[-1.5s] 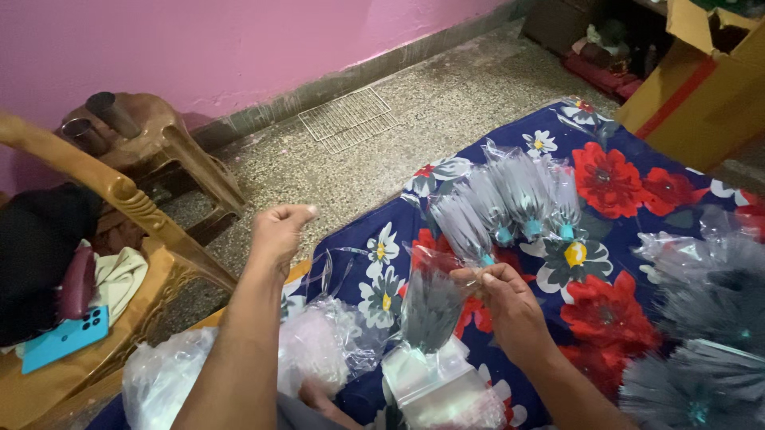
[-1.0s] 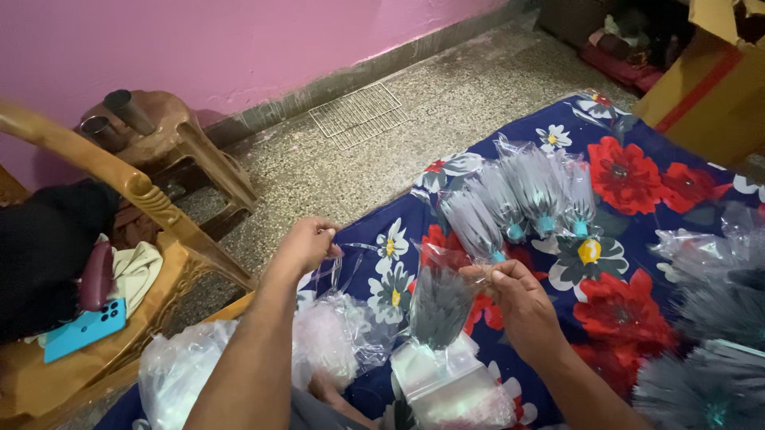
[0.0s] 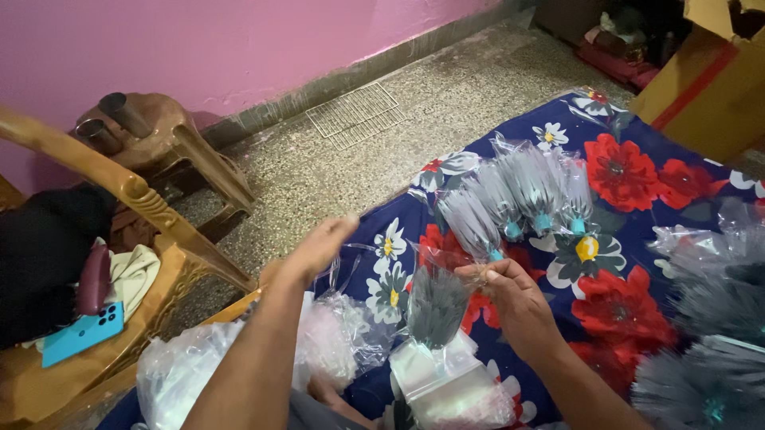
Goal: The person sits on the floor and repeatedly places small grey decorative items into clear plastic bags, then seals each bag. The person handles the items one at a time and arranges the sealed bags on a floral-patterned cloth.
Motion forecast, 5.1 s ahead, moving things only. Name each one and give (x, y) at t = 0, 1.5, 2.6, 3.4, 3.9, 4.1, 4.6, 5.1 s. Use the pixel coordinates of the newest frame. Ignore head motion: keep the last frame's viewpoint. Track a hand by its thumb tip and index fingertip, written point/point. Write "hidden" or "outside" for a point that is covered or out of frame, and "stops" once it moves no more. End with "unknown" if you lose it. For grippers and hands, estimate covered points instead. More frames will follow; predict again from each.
left hand: (355, 220)/(346, 222) (426, 266)/(426, 259) (412, 251)/(418, 255) (413, 259)/(415, 251) (407, 261)/(410, 260) (406, 260)/(410, 259) (408, 263)/(413, 264) (402, 265)/(413, 266)

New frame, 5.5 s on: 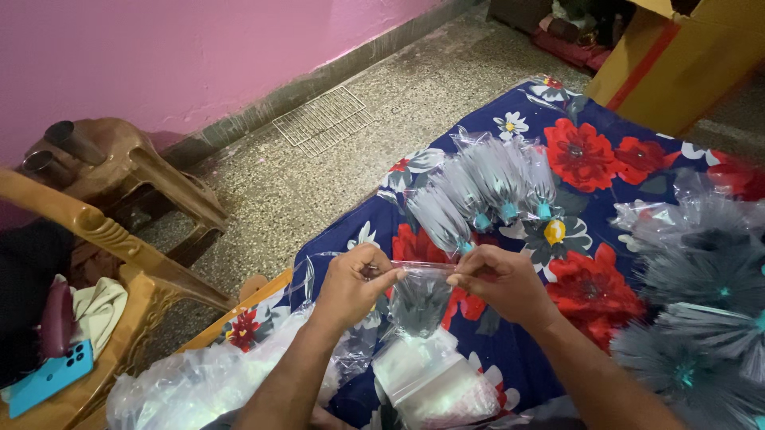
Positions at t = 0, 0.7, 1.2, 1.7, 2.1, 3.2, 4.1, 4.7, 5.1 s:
clear bag with grey bristle tuft and teal base: (420, 300) (419, 295) (415, 301) (415, 299) (415, 294) (413, 284) (472, 201) stops
thin clear peel-off strip: hidden hidden hidden hidden hidden hidden hidden (385, 279) (395, 298)
left hand: (403, 275)/(388, 275) (384, 260)/(376, 260) (418, 288)/(406, 274) (389, 271)/(389, 270) (376, 255)/(370, 261) (411, 270)/(402, 247) (351, 266)/(346, 240) (365, 268)/(354, 228) (393, 279)/(389, 248)
right hand: (453, 283)/(463, 277) (459, 281)/(463, 263) (447, 291)/(448, 274) (453, 285)/(455, 270) (451, 286)/(454, 269) (422, 313)/(422, 270) (468, 246)/(475, 208) (433, 305)/(431, 284) (410, 301)/(405, 286)

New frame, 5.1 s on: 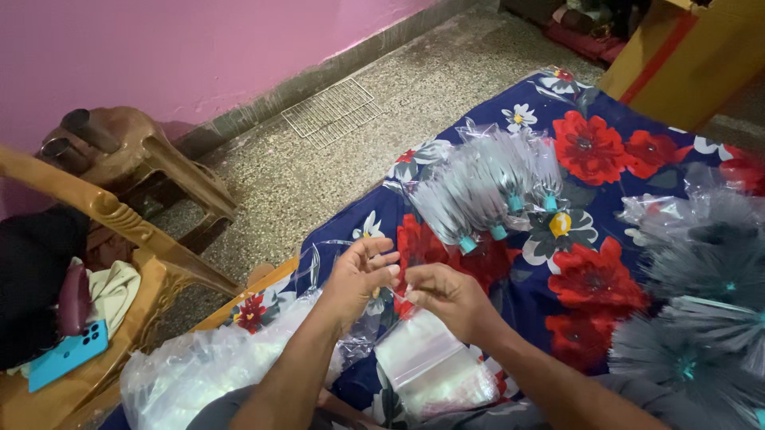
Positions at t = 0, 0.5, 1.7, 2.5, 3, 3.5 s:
empty clear plastic bag: hidden hidden (414, 352) (412, 349) (430, 326) (442, 308)
thin clear peel-off strip: (396, 291) (369, 249) (307, 253) hidden hidden hidden
left hand: (394, 272)/(390, 242) (367, 243)/(360, 260) (282, 247)/(286, 215) (273, 260)/(252, 215) (271, 254)/(253, 240) (307, 288)/(306, 227)
right hand: (411, 295)/(406, 280) (417, 293)/(416, 272) (416, 296)/(415, 274) (426, 340)/(436, 323) (447, 306)/(456, 303) (461, 291)/(466, 292)

